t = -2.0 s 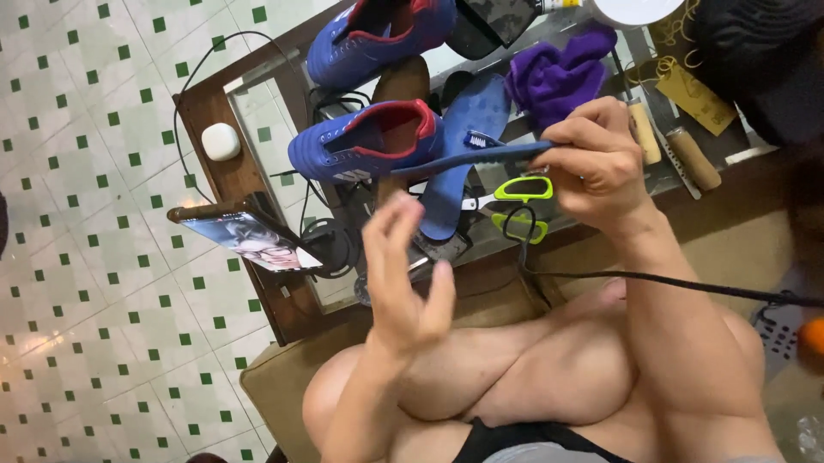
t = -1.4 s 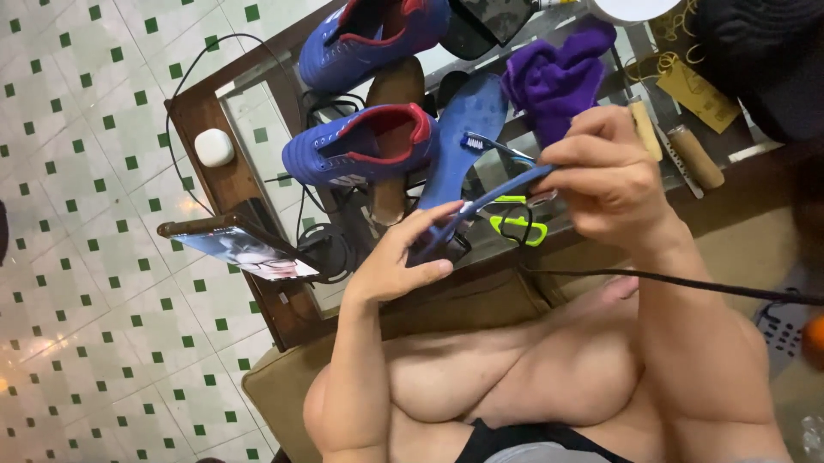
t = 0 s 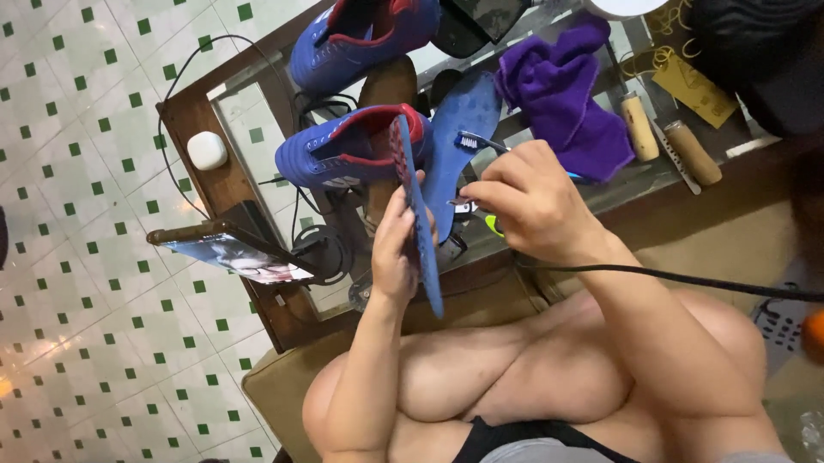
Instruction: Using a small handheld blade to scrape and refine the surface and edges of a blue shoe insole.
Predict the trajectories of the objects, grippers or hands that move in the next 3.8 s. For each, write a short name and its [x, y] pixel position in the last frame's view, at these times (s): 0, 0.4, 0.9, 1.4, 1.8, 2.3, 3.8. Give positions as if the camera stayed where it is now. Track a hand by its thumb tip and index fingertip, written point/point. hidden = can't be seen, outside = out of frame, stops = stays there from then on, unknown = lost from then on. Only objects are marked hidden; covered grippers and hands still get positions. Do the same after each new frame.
blue insole with red pads: [420, 219] [424, 224] [441, 231] [443, 237] stops
small flat reddish-brown scraper blade: [460, 202] [442, 240] [472, 189] [478, 195] [484, 181] [475, 203] [483, 187]
left hand: [411, 217]/[412, 173] [409, 207]/[421, 185] [426, 216]/[439, 195] [434, 219]/[444, 201] stops
right hand: [471, 189]/[470, 192] [466, 221]/[452, 229] [477, 186]/[475, 190] [490, 168]/[481, 180] [503, 158]/[494, 170] [494, 173]/[488, 180] [493, 168]/[490, 170]

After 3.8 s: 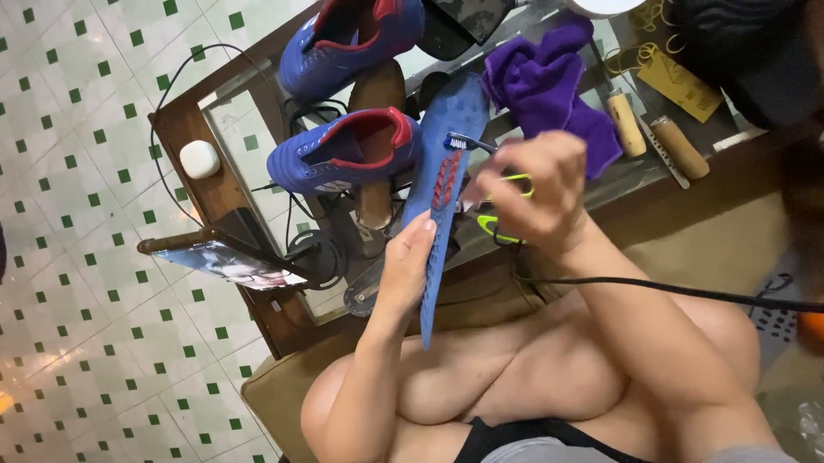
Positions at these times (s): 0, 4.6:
blue insole with red pads: [439, 244] [467, 200]
right hand: [483, 171]/[480, 173] [489, 182]/[522, 172]

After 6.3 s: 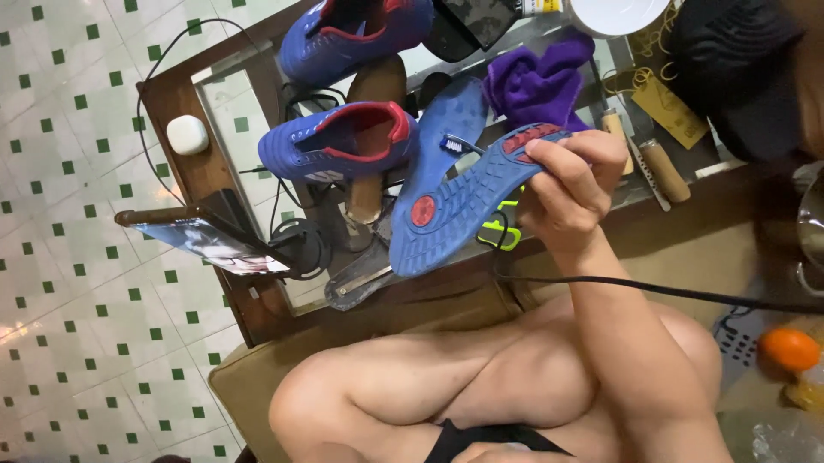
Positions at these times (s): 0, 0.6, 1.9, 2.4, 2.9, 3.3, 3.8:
blue insole with red pads: [471, 199] [479, 196] [477, 194] [476, 197] [470, 196] [461, 221] [429, 219]
right hand: [537, 157]/[521, 176] [538, 167]/[530, 181] [522, 163]/[524, 165] [544, 163]/[524, 181] [532, 160]/[518, 181] [506, 193]/[504, 210] [481, 200]/[478, 201]

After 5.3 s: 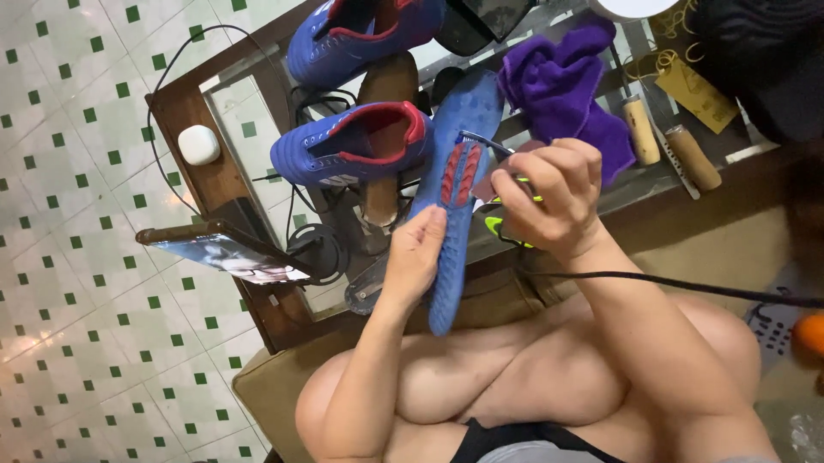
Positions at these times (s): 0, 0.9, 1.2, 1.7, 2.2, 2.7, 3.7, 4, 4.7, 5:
blue insole with red pads: [453, 234] [443, 249] [439, 253] [442, 251] [444, 253] [438, 247] stops
small flat reddish-brown scraper blade: [488, 184] [481, 183] [477, 196] [473, 207] [465, 189] [487, 180] [488, 182] [493, 178] stops
left hand: [437, 208]/[445, 235] [436, 208]/[447, 207] [432, 213]/[445, 207] [435, 212]/[448, 208] [438, 208]/[450, 205] [433, 207]/[445, 207] [437, 206]/[451, 200] [432, 208]/[448, 208] [436, 209]/[448, 206] [434, 205]/[448, 197]
right hand: [510, 173]/[492, 173] [483, 181]/[478, 184] [473, 195]/[472, 198] [476, 191]/[471, 195] [483, 183]/[469, 191] [488, 194]/[470, 193] [488, 202]/[470, 190] [488, 198]/[474, 189] [481, 191]/[471, 185] [489, 179]/[471, 179]

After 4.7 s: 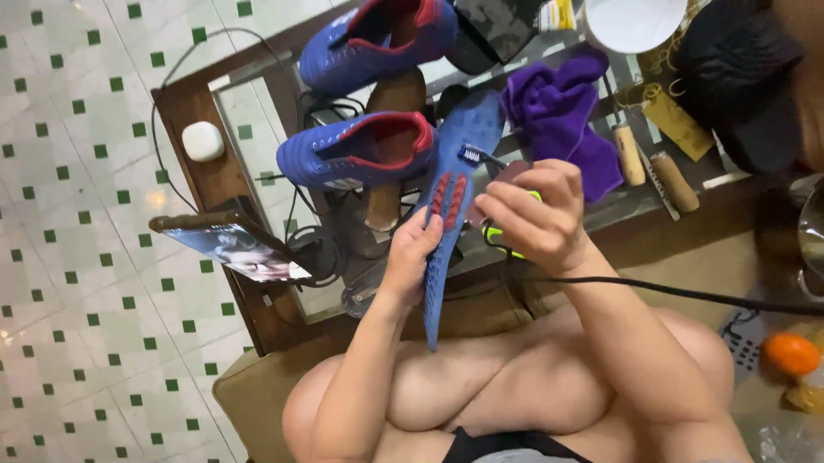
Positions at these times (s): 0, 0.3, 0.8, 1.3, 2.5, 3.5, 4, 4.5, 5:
blue insole with red pads: [439, 255] [438, 254] [448, 253] [457, 274] [451, 281] [450, 283] [449, 281] [435, 290] [433, 291]
small flat reddish-brown scraper blade: [500, 184] [498, 184] [484, 191] [495, 183] [484, 186] [484, 182] [501, 168] [482, 185] [491, 176]
left hand: [439, 216]/[450, 215] [438, 213]/[451, 206] [445, 222]/[451, 212] [469, 264]/[461, 210] [465, 271]/[463, 216] [464, 272]/[463, 216] [463, 274]/[465, 218] [457, 280]/[464, 224] [453, 284]/[464, 234]
right hand: [491, 199]/[479, 194] [498, 189]/[479, 188] [497, 186]/[479, 192] [485, 187]/[480, 200] [485, 192]/[474, 203] [479, 199]/[469, 209] [490, 183]/[480, 189] [477, 206]/[467, 218] [480, 197]/[469, 205]

